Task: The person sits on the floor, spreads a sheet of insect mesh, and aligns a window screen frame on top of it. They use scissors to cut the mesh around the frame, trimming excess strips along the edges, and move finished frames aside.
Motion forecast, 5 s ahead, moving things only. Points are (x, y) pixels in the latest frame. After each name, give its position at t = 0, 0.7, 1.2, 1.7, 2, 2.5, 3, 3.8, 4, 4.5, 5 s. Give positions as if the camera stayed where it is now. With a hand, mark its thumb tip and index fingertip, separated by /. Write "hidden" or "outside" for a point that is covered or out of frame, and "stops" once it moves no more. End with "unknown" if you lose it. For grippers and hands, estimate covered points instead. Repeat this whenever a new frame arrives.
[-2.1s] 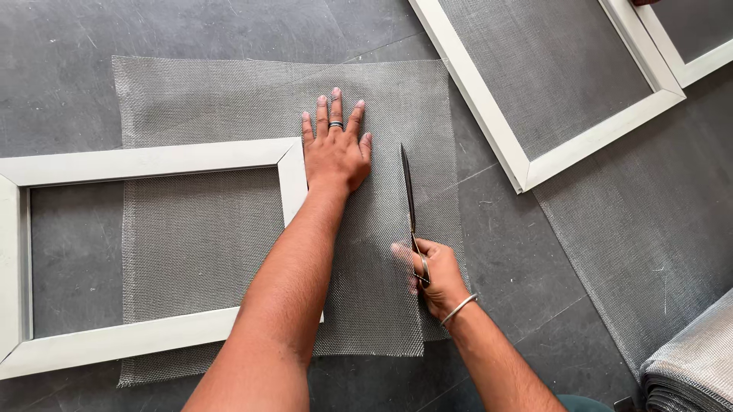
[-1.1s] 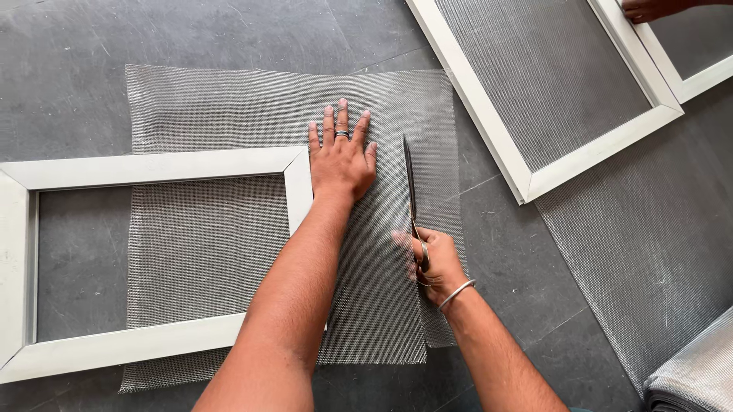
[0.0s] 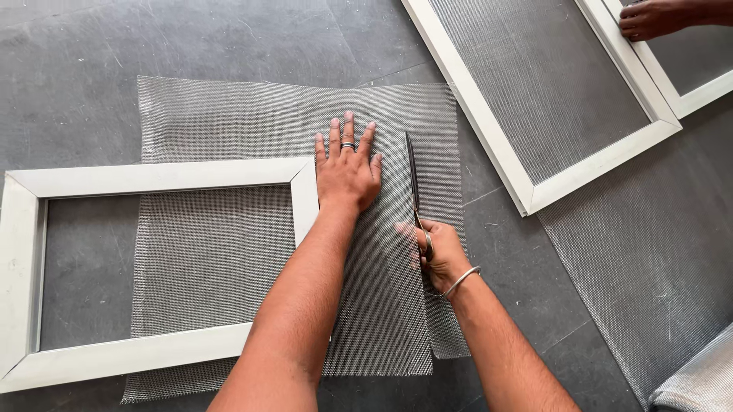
large metal scissors with brass handles: (417, 208) (413, 186) (411, 170) (411, 170) (410, 159) (410, 162) (409, 151) (408, 152) (408, 150) (408, 141) (447, 212)
grey insect mesh sheet: (295, 233) (296, 234) (296, 235) (297, 236) (296, 236) (296, 237) (296, 236) (295, 236) (295, 236) (286, 234) (278, 231)
narrow curved mesh strip: hidden hidden hidden hidden hidden hidden hidden hidden hidden (438, 230) (521, 253)
right hand: (398, 225)/(396, 227) (396, 205)/(398, 211) (397, 188)/(401, 194) (395, 189)/(401, 194) (395, 179)/(406, 186) (392, 180)/(406, 187) (396, 166)/(409, 177) (390, 167)/(399, 176) (392, 164)/(403, 174) (390, 156)/(402, 166) (432, 240)/(449, 235)

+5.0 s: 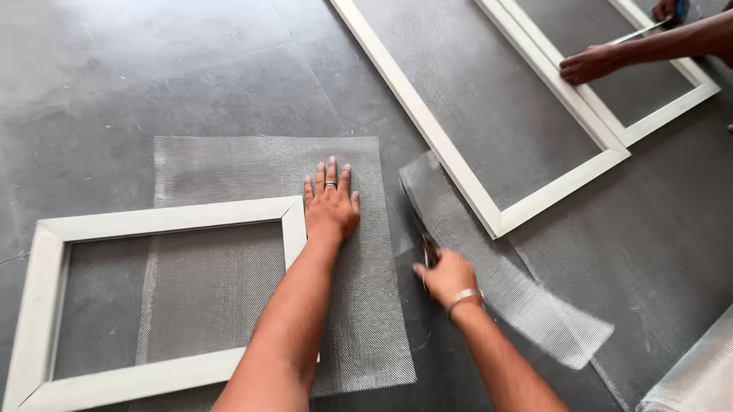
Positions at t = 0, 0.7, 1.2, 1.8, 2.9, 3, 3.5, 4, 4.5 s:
large metal scissors with brass handles: (425, 240) (449, 309) stops
small white window frame: (170, 300) (158, 304) (119, 307) (168, 320) (200, 279) (194, 292) (164, 299) (166, 296) (179, 304)
grey insect mesh sheet: (273, 265) (277, 264) (250, 305) (248, 286) (208, 280) (208, 280) (232, 281) (245, 284) (245, 284)
narrow curved mesh strip: (493, 272) (492, 250) stops
left hand: (358, 192)/(346, 160) (292, 361)/(261, 316) (243, 369)/(218, 341) (327, 344)/(286, 315) (253, 404)/(241, 360) (249, 402)/(237, 358) outside/(183, 360) (119, 349)/(96, 360) (127, 377)/(118, 361)
right hand: (415, 267)/(432, 262) (377, 353)/(399, 322) (318, 405)/(330, 358) (302, 406)/(313, 362) outside/(295, 408) (305, 357)/(314, 345) (308, 354)/(339, 312) (260, 323)/(291, 285) (276, 331)/(303, 296)

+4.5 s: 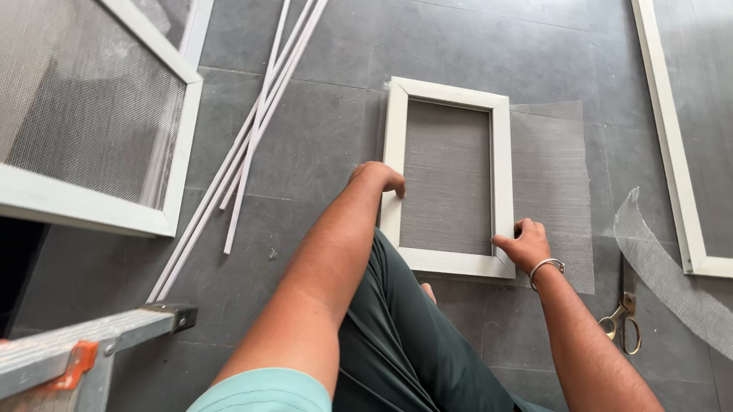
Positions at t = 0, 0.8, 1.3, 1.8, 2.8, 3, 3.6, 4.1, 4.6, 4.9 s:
left hand: (403, 201)/(385, 190) (398, 199)/(378, 191) (394, 200)/(376, 192) (387, 193)/(371, 182) (384, 193)/(364, 180) (385, 193)/(364, 181) (384, 196)/(362, 183) (377, 197)/(358, 194) (465, 243)/(460, 202) (492, 274)/(491, 213)
right hand: (487, 235)/(510, 226) (482, 238)/(508, 224) (479, 238)/(506, 220) (480, 238)/(506, 220) (480, 240)/(506, 224) (481, 240)/(506, 225) (482, 243)/(507, 228) (503, 241)/(522, 229) (586, 323)/(598, 313) (582, 336)/(597, 328)

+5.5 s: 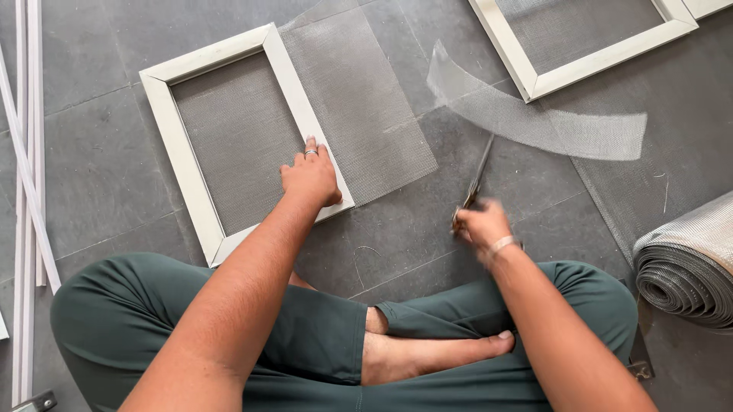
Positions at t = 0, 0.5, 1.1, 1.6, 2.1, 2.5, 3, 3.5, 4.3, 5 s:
large metal scissors with brass handles: (473, 191) (382, 259) (385, 260) (386, 259) (384, 259) (384, 260) (382, 258) (381, 252) (381, 218) (376, 213)
small white window frame: (244, 141) (244, 141) (244, 141) (244, 141) (244, 141) (244, 141) (242, 142) (175, 142) (126, 173) (126, 173)
grey insect mesh sheet: (297, 122) (297, 122) (297, 122) (297, 122) (297, 122) (297, 122) (297, 122) (297, 122) (271, 125) (275, 125)
left hand: (339, 203)/(318, 143) (338, 201)/(317, 143) (338, 201)/(318, 143) (336, 199)/(318, 143) (339, 201)/(318, 141) (341, 201)/(318, 141) (349, 179)/(316, 136) (292, 173)/(280, 137) (348, 181)/(336, 170) (320, 154)/(307, 141)
right hand: (455, 212)/(464, 204) (382, 278)/(382, 284) (378, 284)/(386, 285) (377, 289)/(386, 288) (375, 280)/(384, 282) (373, 284)/(382, 281) (373, 287)/(382, 281) (374, 277)/(382, 273) (387, 249)/(390, 241) (382, 247)/(385, 238)

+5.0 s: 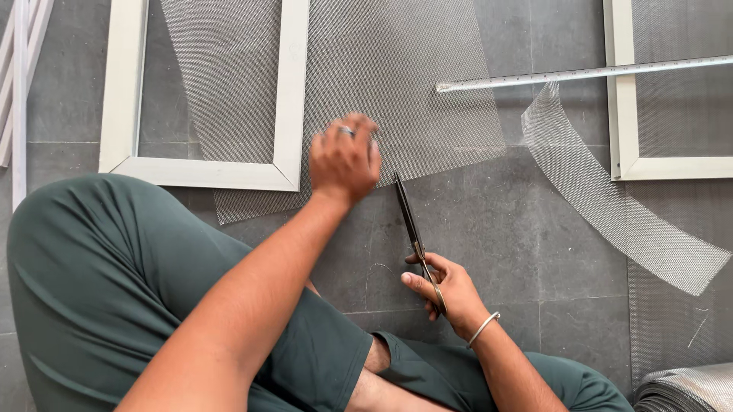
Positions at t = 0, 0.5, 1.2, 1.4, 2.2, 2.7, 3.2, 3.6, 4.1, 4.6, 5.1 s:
large metal scissors with brass handles: (417, 245) (417, 249) (416, 238) (416, 238) (413, 228) (413, 231) (413, 228) (406, 206) (408, 211) (403, 186) (404, 190)
left hand: (375, 145)/(366, 125) (358, 92)/(331, 52) stops
right hand: (403, 278)/(407, 263) (402, 281)/(407, 267) (403, 269)/(405, 256) (402, 270)/(405, 256) (401, 256)/(404, 253) (400, 260)/(405, 258) (399, 257)/(403, 254) (393, 233)/(397, 233) (393, 240)/(400, 238) (389, 210)/(396, 221) (387, 217)/(395, 224)

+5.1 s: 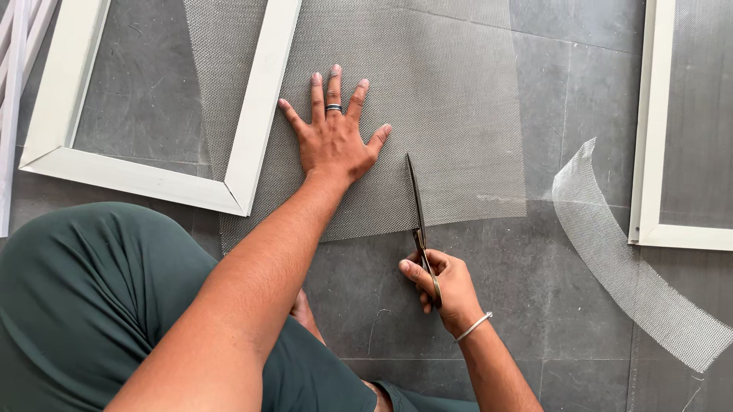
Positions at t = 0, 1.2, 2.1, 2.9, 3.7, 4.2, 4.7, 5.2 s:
large metal scissors with brass handles: (420, 233) (418, 205) (416, 186) (411, 160) (413, 164) (410, 132) (411, 138) (407, 112)
grey insect mesh sheet: (361, 117) (359, 105) (363, 100) (364, 100) (360, 98) (362, 96) (360, 97) (360, 104)
right hand: (401, 263)/(407, 267) (402, 223)/(411, 244) (400, 204)/(411, 228) (396, 175)/(400, 200) (392, 182)/(396, 199) (393, 149)/(398, 171) (391, 160)/(398, 178) (392, 127)/(399, 151)

